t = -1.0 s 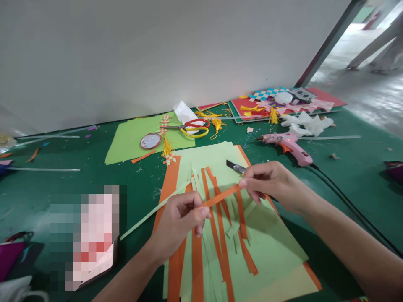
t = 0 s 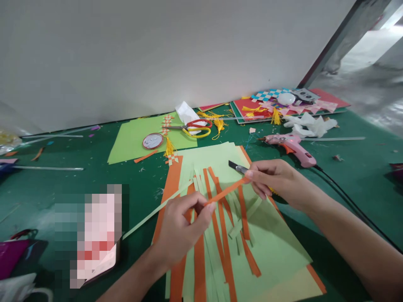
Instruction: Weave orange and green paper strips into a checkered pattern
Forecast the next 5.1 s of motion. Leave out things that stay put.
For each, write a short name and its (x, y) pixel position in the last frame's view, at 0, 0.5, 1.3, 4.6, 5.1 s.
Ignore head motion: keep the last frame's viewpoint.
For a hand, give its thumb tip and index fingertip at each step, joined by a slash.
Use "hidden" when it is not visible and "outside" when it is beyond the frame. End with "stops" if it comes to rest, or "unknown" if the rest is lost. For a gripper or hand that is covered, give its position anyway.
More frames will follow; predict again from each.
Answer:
orange paper strip: (227, 190) (229, 189) (247, 223) (241, 219) (241, 219)
left hand: (211, 205)/(204, 222) (212, 205)/(208, 224) (211, 200)/(212, 211) unknown
right hand: (244, 174)/(265, 191) (244, 172)/(263, 189) (247, 197)/(254, 202) (220, 181)/(221, 155) (220, 182)/(221, 155)

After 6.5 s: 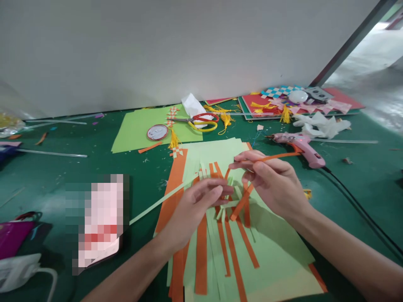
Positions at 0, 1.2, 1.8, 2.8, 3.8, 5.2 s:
orange paper strip: (261, 160) (225, 199) (225, 206) (220, 207) (221, 220) (222, 221)
left hand: (221, 185)/(230, 185) (220, 199)/(220, 213) (220, 202)/(219, 216) (222, 207)/(220, 222) (230, 203)/(230, 218) (228, 204)/(227, 219)
right hand: (253, 164)/(247, 161) (222, 194)/(229, 200) (223, 197)/(233, 202) (235, 194)/(232, 199) (226, 200)/(233, 201) (225, 198)/(233, 200)

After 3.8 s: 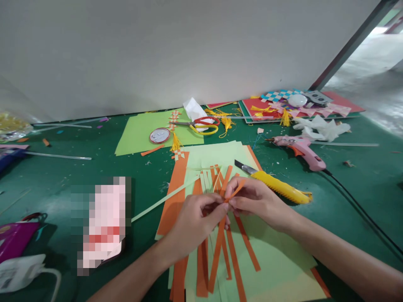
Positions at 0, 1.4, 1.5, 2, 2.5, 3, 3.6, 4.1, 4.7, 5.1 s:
orange paper strip: (222, 222) (223, 224) (223, 224) (223, 227) (222, 227) (214, 219) (219, 219) (243, 207) (232, 206) (230, 211)
left hand: (231, 205)/(231, 220) (229, 206)/(228, 222) (229, 207)/(228, 223) (232, 206)/(230, 225) (233, 205)/(232, 219) (215, 185)/(215, 198) (210, 180)/(211, 194) (213, 187)/(211, 198) (220, 196)/(219, 209) (223, 203)/(223, 214)
right hand: (227, 202)/(234, 203) (226, 200)/(234, 203) (227, 200)/(236, 203) (229, 187)/(236, 199) (226, 195)/(235, 203) (230, 206)/(212, 190) (227, 230)/(212, 231) (237, 217)/(225, 211) (230, 195)/(223, 194) (224, 200)/(232, 216)

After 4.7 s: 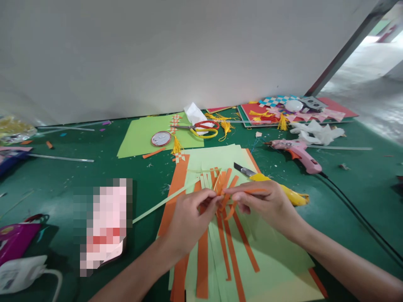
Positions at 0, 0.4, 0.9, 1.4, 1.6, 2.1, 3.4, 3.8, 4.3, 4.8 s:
orange paper strip: (232, 206) (230, 212) (228, 217) (227, 222) (227, 222) (225, 219) (224, 222) stops
left hand: (220, 197)/(219, 210) (223, 204)/(223, 215) (226, 206)/(241, 219) (233, 208)/(249, 202) (232, 206)/(247, 206) (229, 200)/(237, 215) (231, 201)/(241, 217) (227, 197)/(239, 220) (226, 195)/(238, 218) (231, 201)/(241, 223)
right hand: (229, 196)/(223, 195) (224, 201)/(231, 217) (224, 203)/(215, 202) (225, 212)/(212, 215) (225, 210)/(225, 227) (230, 201)/(234, 219) (229, 202)/(224, 220) (231, 203)/(229, 222) (231, 199)/(220, 209) (231, 200)/(215, 201)

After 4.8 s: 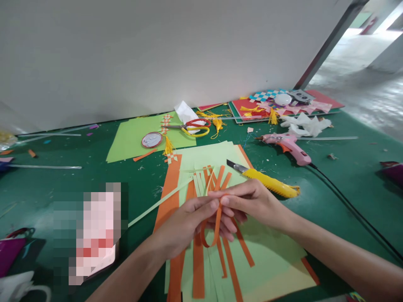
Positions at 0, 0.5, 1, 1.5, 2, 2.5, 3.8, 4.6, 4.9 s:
orange paper strip: (217, 224) (214, 223) (215, 224) (212, 223) (219, 225) (220, 222) (225, 194) (229, 185) (229, 185)
left hand: (222, 200)/(232, 221) (222, 200)/(229, 221) (221, 200)/(229, 217) (218, 198)/(226, 217) (220, 201)/(232, 218) (225, 203)/(235, 224) (227, 205)/(220, 233) (222, 199)/(227, 217) (225, 202)/(223, 221)
right hand: (221, 200)/(206, 201) (220, 201)/(206, 208) (220, 203)/(212, 202) (220, 198)/(213, 198) (220, 199)/(221, 208) (221, 199)/(227, 209) (233, 179)/(236, 189) (244, 164)/(249, 175) (244, 164)/(247, 174)

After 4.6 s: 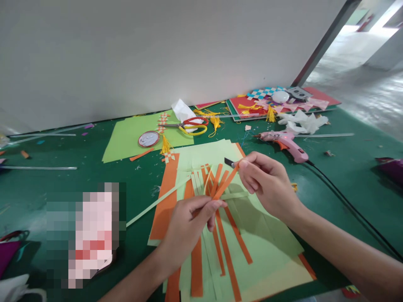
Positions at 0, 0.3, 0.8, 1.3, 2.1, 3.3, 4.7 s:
orange paper strip: (226, 184) (227, 184) (227, 181) (227, 181) (226, 173) (230, 178) (211, 223)
left hand: (219, 198)/(224, 216) (222, 201)/(220, 220) (217, 198)/(222, 212) (217, 199)/(219, 216) (210, 191)/(211, 201) (216, 200)/(215, 208) (215, 198)/(224, 214)
right hand: (241, 162)/(246, 173) (241, 162)/(244, 172) (245, 159)/(247, 170) (245, 159)/(249, 171) (245, 158)/(248, 169) (250, 158)/(255, 170) (226, 196)/(218, 193)

